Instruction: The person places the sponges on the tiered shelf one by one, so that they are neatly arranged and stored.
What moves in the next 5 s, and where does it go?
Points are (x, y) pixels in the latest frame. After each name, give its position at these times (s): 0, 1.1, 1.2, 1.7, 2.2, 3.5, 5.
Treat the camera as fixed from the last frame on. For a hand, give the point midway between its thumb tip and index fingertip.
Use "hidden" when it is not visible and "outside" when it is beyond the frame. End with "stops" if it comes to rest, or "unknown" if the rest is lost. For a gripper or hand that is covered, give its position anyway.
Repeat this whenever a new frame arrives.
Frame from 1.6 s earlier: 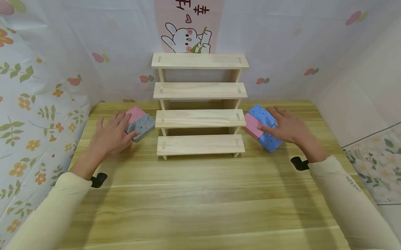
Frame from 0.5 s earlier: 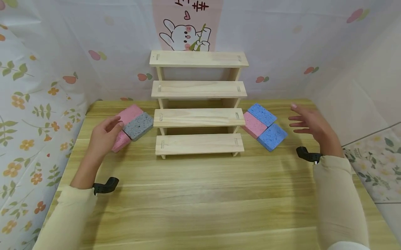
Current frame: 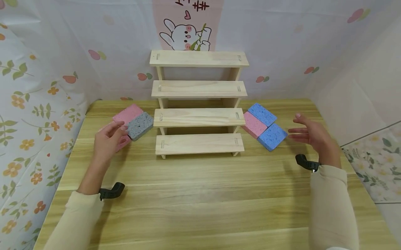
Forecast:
blue sponge: (273, 137) (273, 137) (273, 137) (273, 137) (273, 137) (276, 137) (284, 125)
left hand: (126, 126) (152, 137) (153, 137) (159, 138) stops
right hand: (299, 118) (291, 129) (290, 129) (284, 132) (283, 133) (289, 135) (298, 122)

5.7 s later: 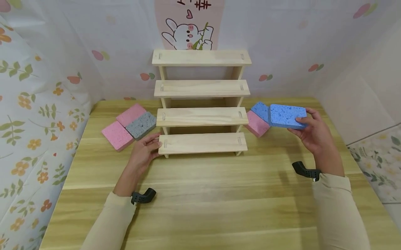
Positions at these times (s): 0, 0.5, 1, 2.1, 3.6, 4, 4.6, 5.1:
blue sponge: (288, 116) (288, 113) (288, 102) (284, 77) (249, 50) (238, 50) (228, 48) (215, 51)
right hand: (303, 114) (302, 109) (301, 98) (302, 71) (267, 45) (257, 43) (246, 40) (234, 44)

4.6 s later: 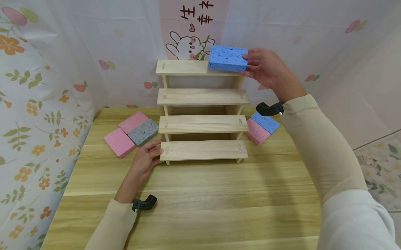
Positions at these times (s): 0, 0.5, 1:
blue sponge: (228, 58) (216, 61) (204, 61)
right hand: (246, 51) (234, 54) (221, 54)

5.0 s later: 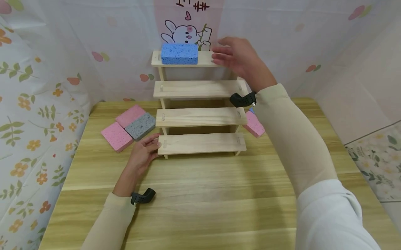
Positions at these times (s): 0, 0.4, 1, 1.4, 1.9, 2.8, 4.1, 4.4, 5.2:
right hand: (221, 39) (227, 45) (236, 55) (246, 61) (259, 72) (272, 98) (273, 125) (272, 129) (265, 130)

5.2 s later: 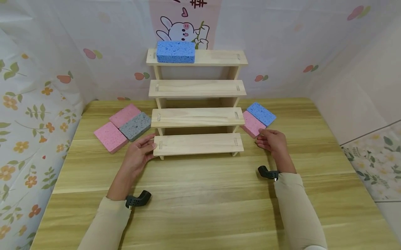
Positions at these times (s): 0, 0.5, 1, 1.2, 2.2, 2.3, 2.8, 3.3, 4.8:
pink sponge: (253, 124) (254, 124) (254, 124) (254, 124) (259, 120) (260, 117) (269, 105) (276, 92) (262, 55)
right hand: (263, 130) (265, 130) (265, 129) (265, 129) (274, 120) (276, 117) (287, 104) (293, 88) (282, 47)

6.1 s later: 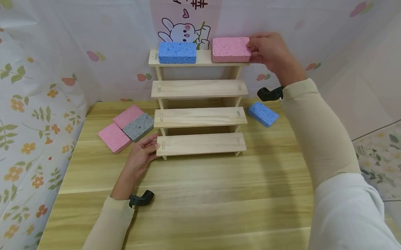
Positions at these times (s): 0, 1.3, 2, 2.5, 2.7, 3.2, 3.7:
pink sponge: (232, 50) (224, 53) stops
right hand: (247, 38) (241, 42) (245, 43) (256, 44) (260, 48) (274, 57) (287, 69)

